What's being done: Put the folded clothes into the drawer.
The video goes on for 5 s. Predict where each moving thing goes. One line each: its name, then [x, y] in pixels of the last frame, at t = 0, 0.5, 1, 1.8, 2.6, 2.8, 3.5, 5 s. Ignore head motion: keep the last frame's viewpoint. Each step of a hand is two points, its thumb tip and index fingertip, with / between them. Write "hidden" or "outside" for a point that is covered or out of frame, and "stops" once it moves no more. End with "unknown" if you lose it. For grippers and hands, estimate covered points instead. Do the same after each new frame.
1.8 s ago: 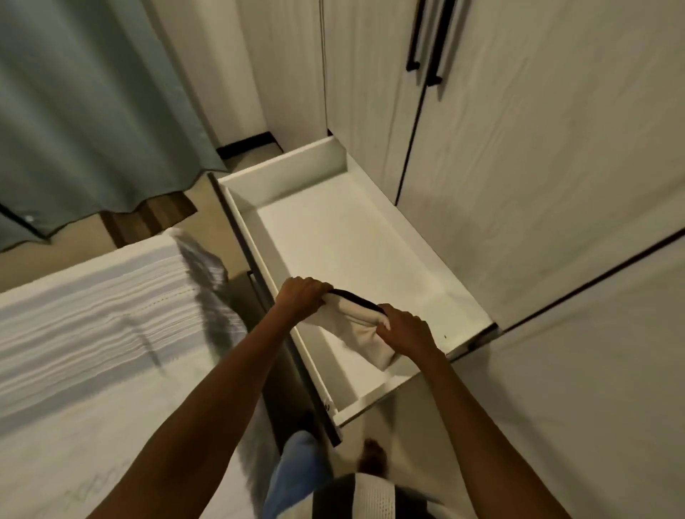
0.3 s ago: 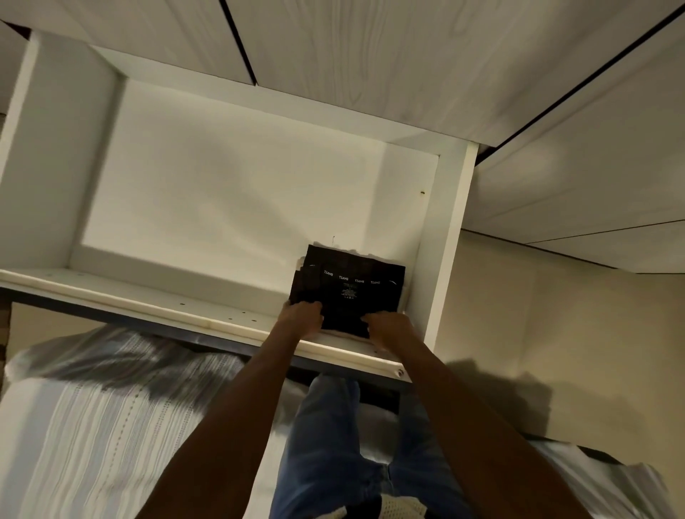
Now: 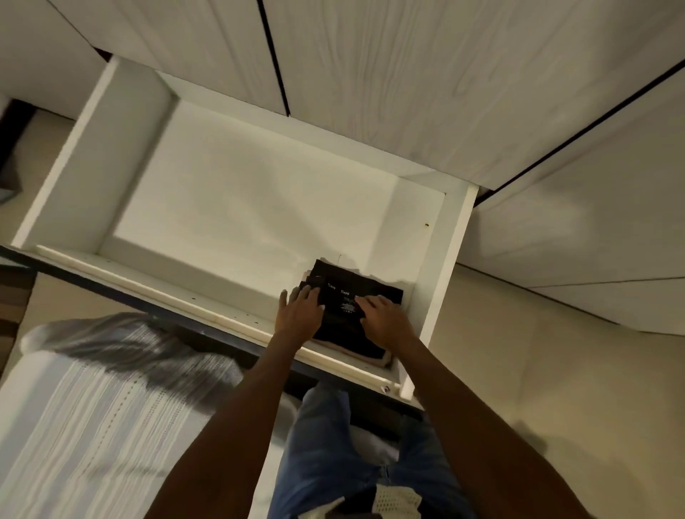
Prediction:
folded shirt stack with purple top shirt: hidden hidden outside outside outside outside outside [254, 499]
left hand: [321, 304]/[315, 287] [331, 342]/[302, 324] outside outside outside outside outside outside
right hand: [363, 318]/[359, 296] [373, 331]/[355, 301] outside outside outside outside outside [333, 500]/[286, 503]

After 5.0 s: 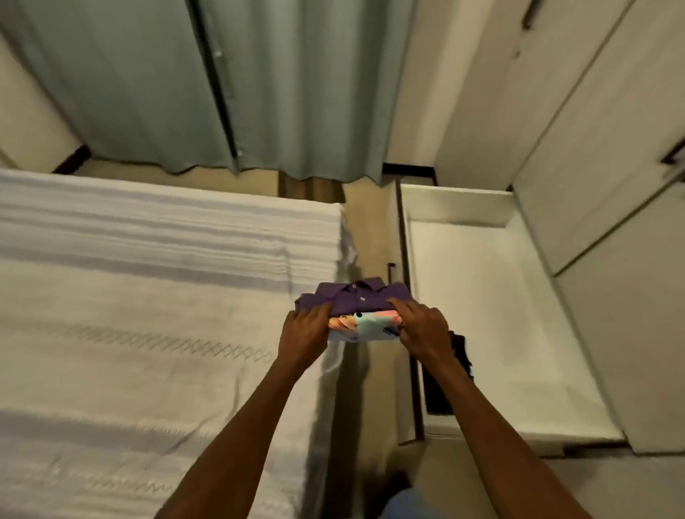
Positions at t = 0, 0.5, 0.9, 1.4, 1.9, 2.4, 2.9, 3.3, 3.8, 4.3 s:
folded shirt stack with purple top shirt: [359, 308] [515, 328] [521, 346] [549, 364] [504, 379] [514, 371] [506, 368] stops
left hand: [316, 343]/[323, 319] [482, 307]/[496, 300] [513, 302]/[522, 302] [515, 319]/[529, 329] [469, 349]/[480, 349] [484, 337]/[492, 339] [478, 313]/[465, 301] [365, 329]/[346, 321] [139, 488]/[126, 496] outside
right hand: [403, 334]/[395, 308] [564, 348]/[567, 327] [566, 362]/[569, 350] [555, 388]/[565, 384] [476, 382]/[496, 393] [500, 372]/[515, 370] [488, 341]/[501, 332] [398, 330]/[403, 314] [193, 444]/[212, 422] [42, 501]/[42, 475]

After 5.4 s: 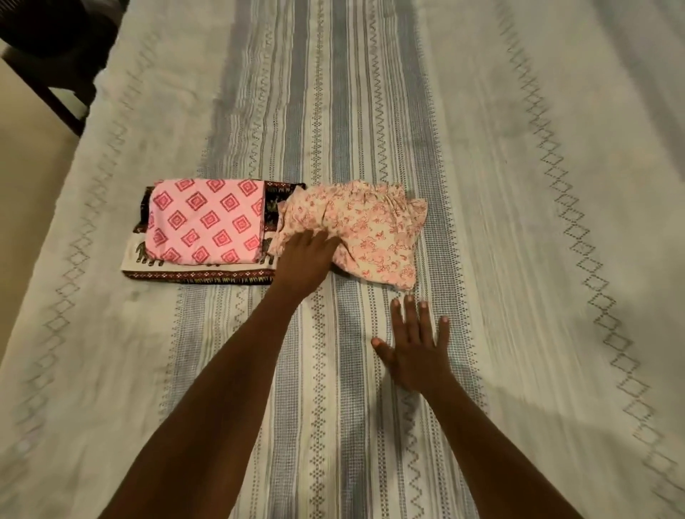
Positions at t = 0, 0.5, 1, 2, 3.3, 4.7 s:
pink floral folded shorts: hidden [366, 307] outside hidden hidden hidden
right hand: [380, 337]/[402, 307] [401, 379]/[411, 349] outside unknown

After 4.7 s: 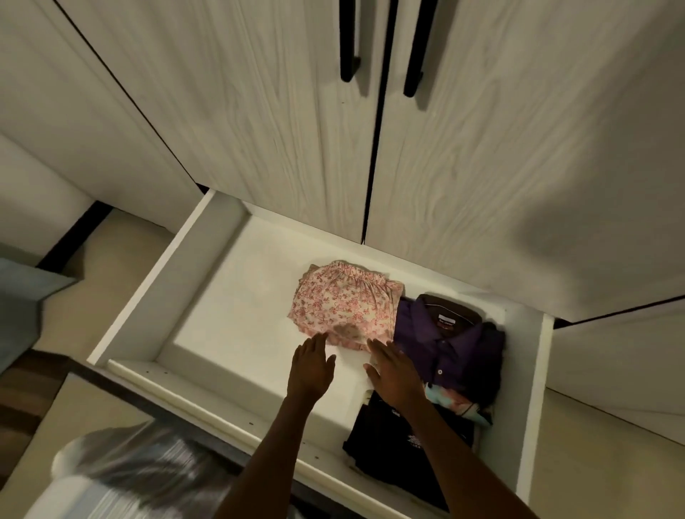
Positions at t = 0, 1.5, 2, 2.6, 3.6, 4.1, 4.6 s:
left hand: [332, 356]/[325, 335] outside outside outside outside outside outside
right hand: [365, 366]/[370, 349] outside outside outside outside outside outside

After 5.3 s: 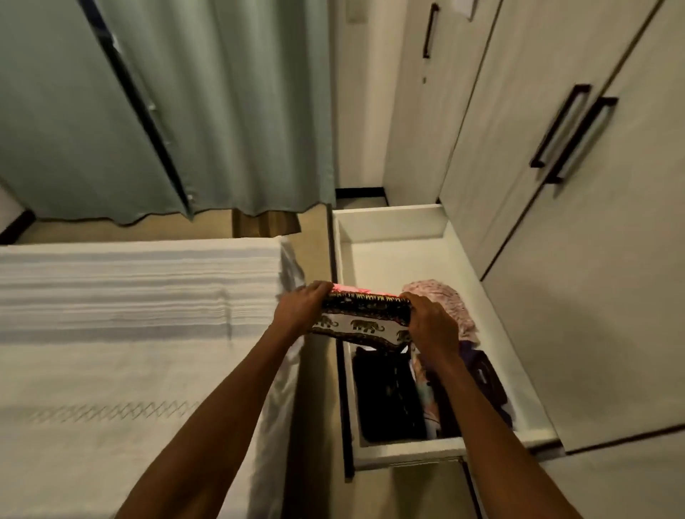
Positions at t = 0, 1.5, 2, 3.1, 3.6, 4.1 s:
pink diamond and elephant print clothes stack: [364, 314] [383, 293] [392, 286] [392, 286] [407, 297] [400, 291]
left hand: [324, 310]/[330, 286] [348, 286]/[359, 288] [347, 286]/[344, 289] [373, 284]/[380, 285] [384, 294]/[398, 287] [381, 281]/[392, 280]
right hand: [416, 312]/[405, 296] [363, 319]/[362, 320] [347, 313]/[355, 322] [382, 307]/[379, 322] [394, 310]/[396, 337] [388, 306]/[395, 324]

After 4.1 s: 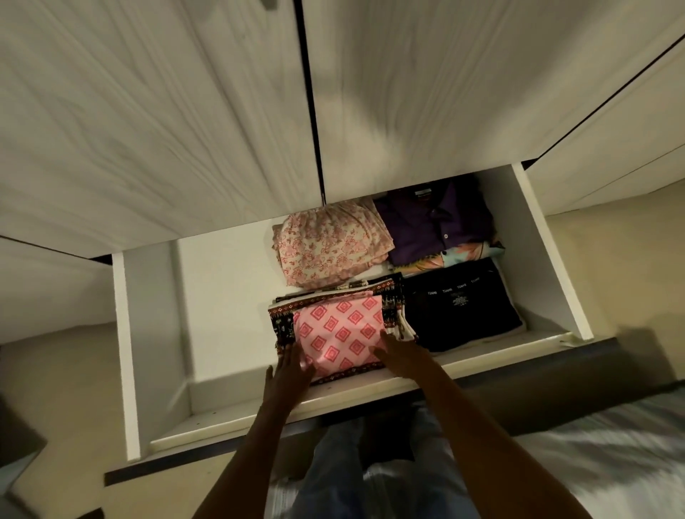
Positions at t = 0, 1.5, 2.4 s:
pink diamond and elephant print clothes stack: [339, 331] [327, 251] hidden
white wardrobe drawer: [342, 310] [338, 247] [328, 221]
left hand: [316, 363]/[300, 341] [329, 342]/[302, 303] [320, 260]/[291, 232]
right hand: [369, 350]/[379, 332] [380, 322]/[388, 277] [350, 250]/[363, 217]

